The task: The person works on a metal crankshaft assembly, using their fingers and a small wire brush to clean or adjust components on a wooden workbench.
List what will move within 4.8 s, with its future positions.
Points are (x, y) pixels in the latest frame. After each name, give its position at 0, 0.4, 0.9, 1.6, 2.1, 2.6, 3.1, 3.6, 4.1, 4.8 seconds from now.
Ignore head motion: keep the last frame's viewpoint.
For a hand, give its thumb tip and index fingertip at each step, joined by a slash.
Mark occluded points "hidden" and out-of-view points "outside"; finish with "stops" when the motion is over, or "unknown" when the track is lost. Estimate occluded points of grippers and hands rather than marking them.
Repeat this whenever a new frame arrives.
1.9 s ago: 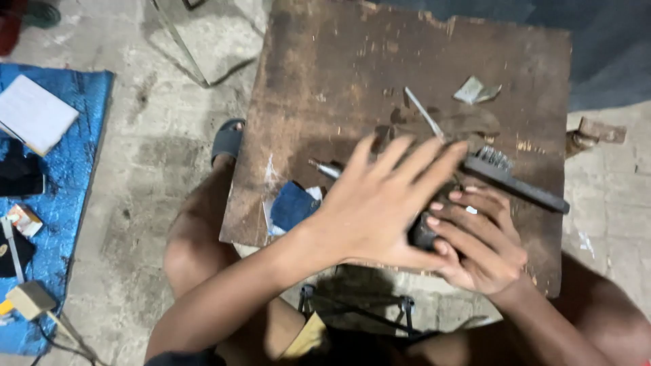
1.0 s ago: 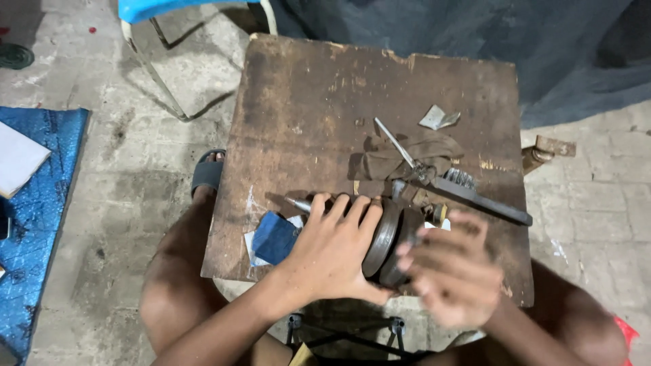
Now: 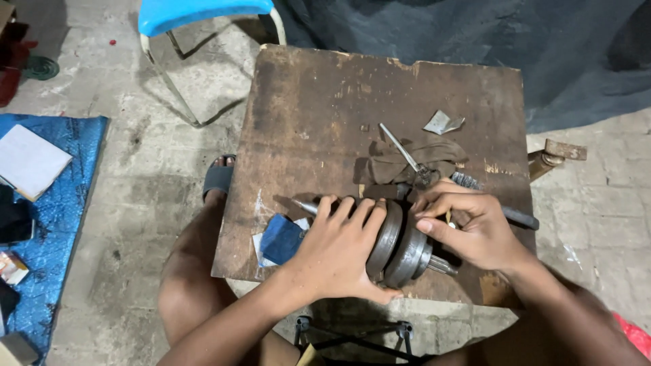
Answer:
small dark sandpaper piece: (415, 217) (414, 207) (420, 204) hidden hidden hidden hidden hidden hidden hidden
right hand: (421, 227)/(418, 223) (423, 216)/(414, 199) (420, 210)/(432, 222) (407, 244)/(430, 253) (404, 239)/(428, 248) (412, 224)/(431, 239) (413, 213)/(434, 228) (408, 231)/(430, 240) (402, 249)/(424, 258) (420, 223)/(440, 238)

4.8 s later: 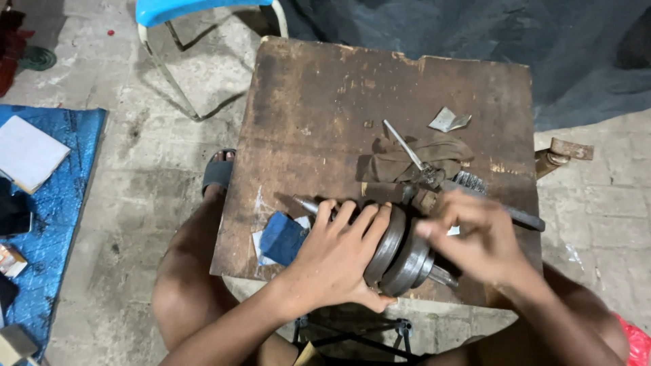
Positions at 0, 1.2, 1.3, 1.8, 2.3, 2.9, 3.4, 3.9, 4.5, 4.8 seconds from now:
right hand: (422, 229)/(442, 245) (419, 244)/(448, 258) (423, 224)/(443, 238) (417, 243)/(435, 257) (422, 226)/(440, 240) (422, 213)/(438, 227) (423, 230)/(439, 240) (420, 219)/(439, 227) (422, 224)/(443, 232) (418, 236)/(439, 247)

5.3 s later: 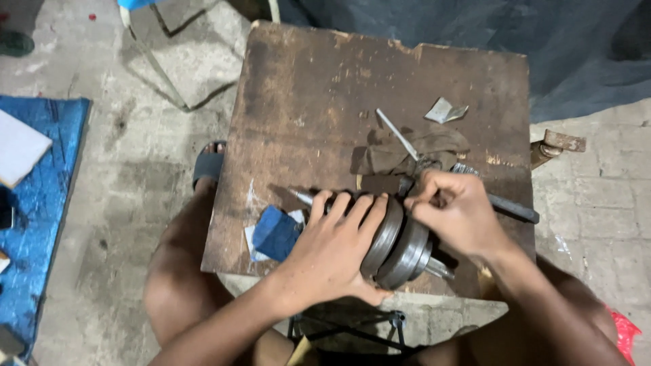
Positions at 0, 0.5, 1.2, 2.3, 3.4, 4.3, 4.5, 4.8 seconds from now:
metal crankshaft assembly: (393, 243) (391, 247) (391, 250) (391, 252) (401, 257) (402, 260) (405, 258) (402, 250)
left hand: (392, 304)/(380, 198) (386, 309)/(383, 202) (385, 312)/(386, 203) (381, 314)/(388, 205) (371, 304)/(411, 217) (375, 303)/(418, 221) (373, 298)/(419, 218) (387, 239)/(408, 209)
right hand: (415, 209)/(428, 216) (411, 225)/(431, 236) (420, 221)/(436, 232) (418, 224)/(434, 237) (433, 236)/(429, 228) (444, 268)/(430, 261) (447, 243)/(440, 238) (444, 239)/(436, 231)

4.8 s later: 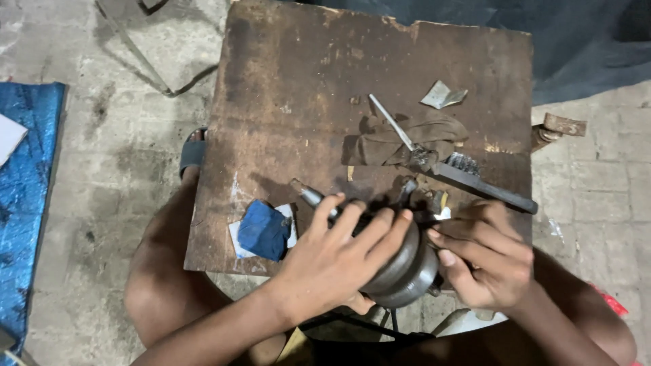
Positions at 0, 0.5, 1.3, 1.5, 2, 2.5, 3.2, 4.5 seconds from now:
metal crankshaft assembly: (395, 262) (381, 249) (388, 246) (390, 244) (394, 235) (395, 234) (396, 234) (376, 206)
left hand: (379, 249)/(402, 217) (373, 312)/(382, 198) (385, 306)/(388, 193) (392, 303)/(388, 192) (399, 300)/(388, 184) (398, 299)/(392, 186) (397, 299)/(391, 184) (394, 260)/(386, 160)
right hand: (441, 250)/(431, 240) (429, 278)/(411, 265) (432, 247)/(431, 232) (433, 248)/(434, 222) (434, 246)/(430, 240) (440, 231)/(436, 230) (442, 236)/(440, 247) (445, 210)/(446, 204)

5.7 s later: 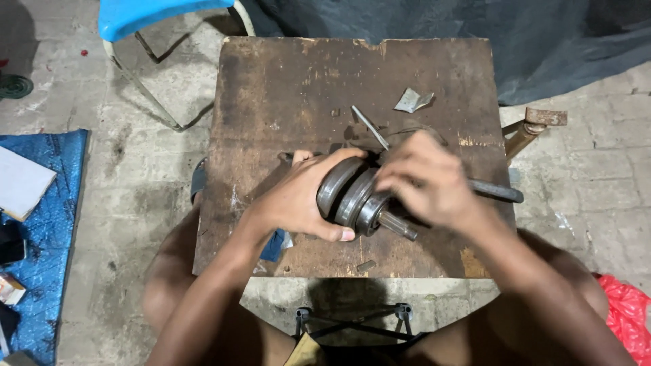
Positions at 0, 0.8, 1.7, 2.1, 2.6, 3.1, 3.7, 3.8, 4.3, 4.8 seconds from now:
metal crankshaft assembly: (350, 194) (347, 188) (346, 185) (349, 180) (350, 183) (351, 196) (344, 195) stops
small dark sandpaper piece: hidden hidden (381, 187) (385, 185) (389, 206) (394, 226) (406, 229) (414, 230) (401, 238) (401, 251)
left hand: (353, 240)/(369, 161) (345, 218)/(349, 156) (360, 225)/(358, 163) (365, 224)/(361, 163) (366, 225)/(359, 165) (370, 241)/(354, 169) (351, 249)/(330, 142) (336, 237)/(304, 129) (382, 248)/(382, 237) (382, 256)/(388, 258)
right hand: (375, 183)/(381, 179) (372, 184)/(368, 172) (379, 192)/(379, 186) (381, 192)/(388, 184) (386, 190)/(392, 185) (401, 229)/(398, 222) (399, 247)/(403, 223) (402, 242)/(409, 225) (405, 247)/(399, 241) (407, 268)/(402, 235)

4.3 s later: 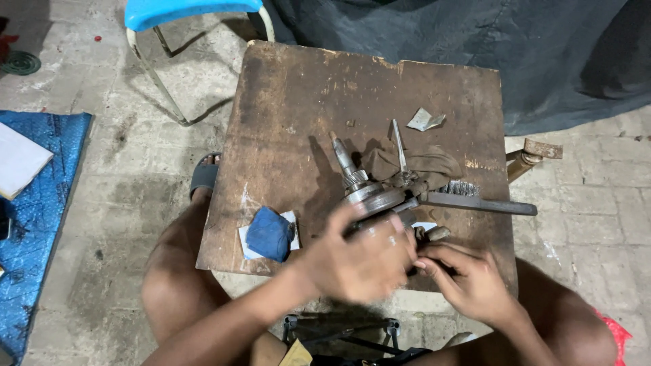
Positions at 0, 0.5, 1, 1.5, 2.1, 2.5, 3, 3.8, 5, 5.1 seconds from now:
small dark sandpaper piece: (418, 257) (422, 270) (419, 260) (409, 268) (410, 256) (409, 255) (416, 251) (416, 255) (414, 250) (412, 251)
left hand: (408, 266)/(410, 254) (408, 274)/(413, 276) (403, 258)/(412, 238) (396, 236)/(385, 184) (397, 230)/(376, 187) stops
right hand: (422, 266)/(416, 259) (424, 287)/(420, 254) (426, 268)/(426, 263) (409, 271)/(414, 274) (413, 260)/(409, 255) (414, 259)/(410, 253) (417, 262)/(423, 252) (418, 259)/(420, 252) (418, 257)/(420, 256) (415, 257)/(417, 250)

